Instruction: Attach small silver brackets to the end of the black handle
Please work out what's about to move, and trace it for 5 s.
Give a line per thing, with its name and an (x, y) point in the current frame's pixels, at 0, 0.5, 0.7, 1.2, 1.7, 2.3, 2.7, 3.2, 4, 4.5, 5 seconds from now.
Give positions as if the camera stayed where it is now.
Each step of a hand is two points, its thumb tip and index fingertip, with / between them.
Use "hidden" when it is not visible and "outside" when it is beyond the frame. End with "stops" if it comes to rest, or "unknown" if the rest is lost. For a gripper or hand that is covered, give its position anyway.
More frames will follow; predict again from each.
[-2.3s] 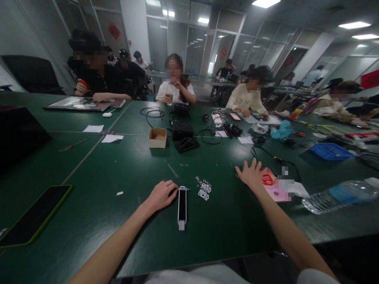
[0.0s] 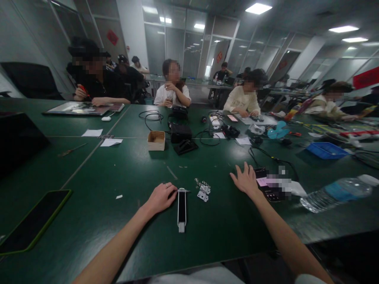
right hand: (232, 173)/(237, 166) (230, 171)/(236, 165) (230, 171)/(235, 164) (232, 172)/(238, 166) (231, 170)/(238, 164) (243, 185)/(252, 180) (243, 186)/(251, 181) (241, 186)/(250, 180) (236, 179)/(242, 173) (234, 177)/(240, 171) (233, 174)/(239, 170)

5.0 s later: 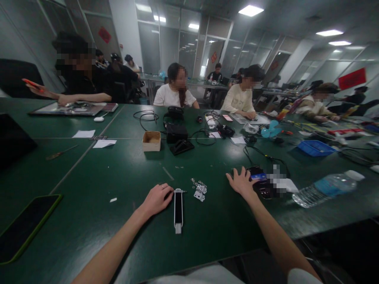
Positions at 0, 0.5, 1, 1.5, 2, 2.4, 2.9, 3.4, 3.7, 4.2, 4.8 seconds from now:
right hand: (229, 173)/(234, 169) (221, 172)/(223, 166) (227, 177)/(231, 171) (233, 184)/(237, 177) (237, 188)/(245, 181) (238, 185)/(245, 181) (214, 175)/(218, 167) (229, 176)/(235, 171) (236, 176)/(243, 171) (234, 175)/(241, 169) (228, 175)/(234, 169)

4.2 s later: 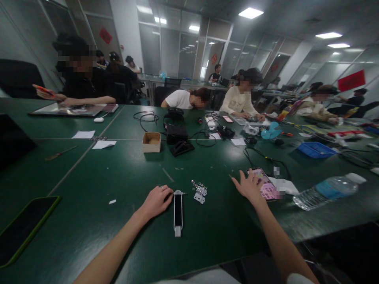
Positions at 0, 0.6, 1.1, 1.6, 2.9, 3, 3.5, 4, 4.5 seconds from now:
right hand: (234, 177)/(241, 171) (229, 177)/(235, 170) (231, 175)/(237, 170) (230, 174)/(235, 169) (254, 181)/(265, 170) unknown

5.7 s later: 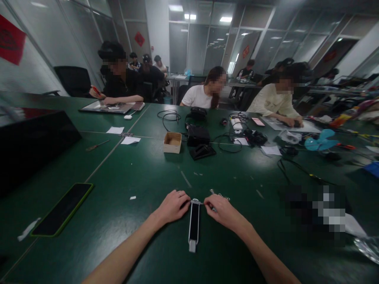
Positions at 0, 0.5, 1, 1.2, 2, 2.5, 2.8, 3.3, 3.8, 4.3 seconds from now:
right hand: (208, 207)/(203, 206) (205, 207)/(200, 204) (220, 198)/(217, 197) (224, 206)/(222, 204) (226, 206)/(218, 204) (225, 207)/(221, 206) (225, 207)/(218, 203) (225, 207)/(224, 206) (226, 207)/(223, 206) (226, 202)/(225, 203)

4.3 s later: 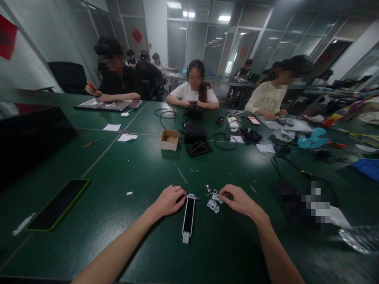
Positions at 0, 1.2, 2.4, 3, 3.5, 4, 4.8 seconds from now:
tiny metal nut: hidden hidden (211, 190) (200, 198) (198, 198) hidden hidden
right hand: (221, 197)/(220, 198) (219, 194)/(215, 196) (214, 193)/(211, 192) (203, 202)/(199, 200) (201, 202)/(197, 200) (204, 197)/(200, 193) (212, 185)/(210, 187)

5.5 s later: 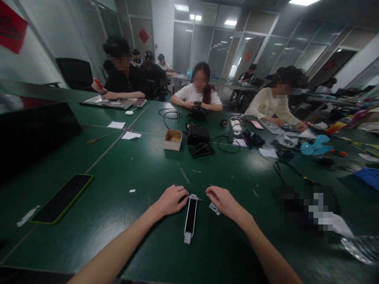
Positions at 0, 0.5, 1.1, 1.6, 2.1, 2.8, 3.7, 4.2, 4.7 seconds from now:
tiny metal nut: (206, 192) (202, 199) (200, 198) (200, 198) (199, 197) hidden hidden hidden hidden
tiny metal nut: hidden hidden hidden hidden hidden (210, 194) (210, 196) (201, 198) (200, 199)
right hand: (209, 195)/(206, 194) (205, 203)/(201, 201) (204, 202)/(199, 199) (203, 203)/(199, 198) (202, 202)/(198, 197) (211, 196)/(210, 195) (210, 200)/(209, 200) (204, 200)/(200, 200) (203, 202)/(200, 201)

